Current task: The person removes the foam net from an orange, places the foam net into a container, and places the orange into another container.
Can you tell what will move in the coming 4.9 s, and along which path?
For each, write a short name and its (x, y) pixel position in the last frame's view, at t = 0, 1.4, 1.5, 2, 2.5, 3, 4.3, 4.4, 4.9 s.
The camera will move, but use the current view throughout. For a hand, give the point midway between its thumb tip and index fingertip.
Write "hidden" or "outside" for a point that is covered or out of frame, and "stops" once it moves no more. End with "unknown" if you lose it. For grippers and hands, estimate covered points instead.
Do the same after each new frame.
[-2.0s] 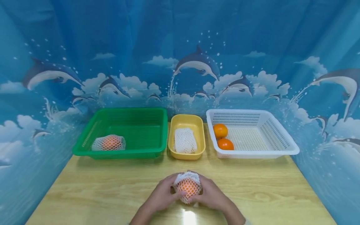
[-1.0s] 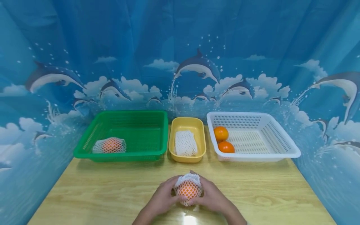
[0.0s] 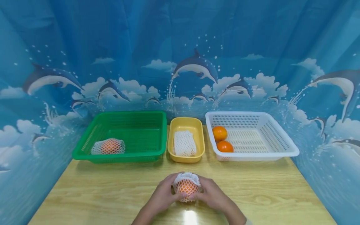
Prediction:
white foam net: (187, 186) (187, 178) stops

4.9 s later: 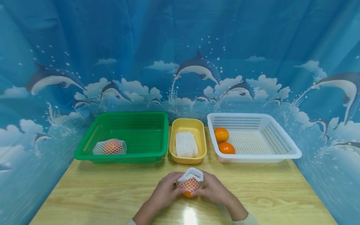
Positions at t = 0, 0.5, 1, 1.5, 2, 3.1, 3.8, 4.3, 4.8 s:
white foam net: (191, 179) (191, 177) (191, 177) (189, 175) (190, 175) (186, 173) (184, 174) (181, 158) (186, 146)
left hand: (187, 183) (187, 181) (189, 181) (185, 182) (186, 181) (184, 180) (180, 179) (176, 165) (179, 150)

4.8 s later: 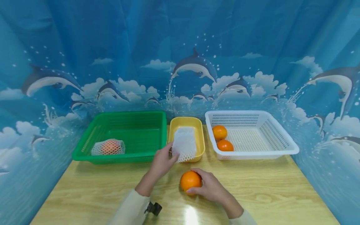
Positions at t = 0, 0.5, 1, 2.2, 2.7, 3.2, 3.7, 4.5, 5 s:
orange: (191, 182) (191, 182) (191, 182) (191, 182) (191, 183) (191, 182) (191, 182) (196, 185) (208, 179)
white foam net: (184, 145) (189, 140) (191, 139) (192, 142) (190, 143) stops
left hand: (177, 149) (182, 142) (184, 139) (189, 144) (191, 147) (192, 148) (198, 140) (214, 146) (216, 146)
right hand: (188, 180) (188, 180) (188, 179) (189, 179) (189, 179) (189, 179) (190, 179) (194, 182) (207, 175)

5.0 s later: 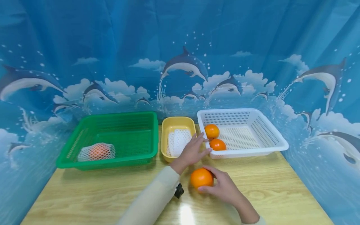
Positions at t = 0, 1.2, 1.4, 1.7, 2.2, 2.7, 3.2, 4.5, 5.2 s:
orange: (202, 179) (232, 139) (233, 139) (234, 138) (233, 143) (232, 145) (233, 146) (236, 147) (236, 147)
right hand: (200, 176) (233, 135) (233, 135) (233, 134) (232, 138) (231, 140) (231, 140) (223, 138) (195, 143)

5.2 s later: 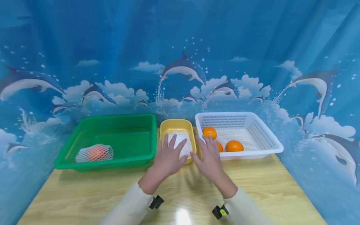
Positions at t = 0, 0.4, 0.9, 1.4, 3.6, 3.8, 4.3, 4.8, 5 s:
orange wrapped in white foam net: (96, 154) (96, 154) (96, 154) (96, 154) (98, 152) (98, 152) (103, 144) (116, 137) (123, 139)
left hand: (187, 148) (163, 149) (146, 152) (127, 150) (105, 152) (105, 151) (107, 141) (120, 134) (126, 134)
right hand: (193, 145) (177, 148) (155, 151) (139, 156) (139, 156) (140, 152) (140, 149) stops

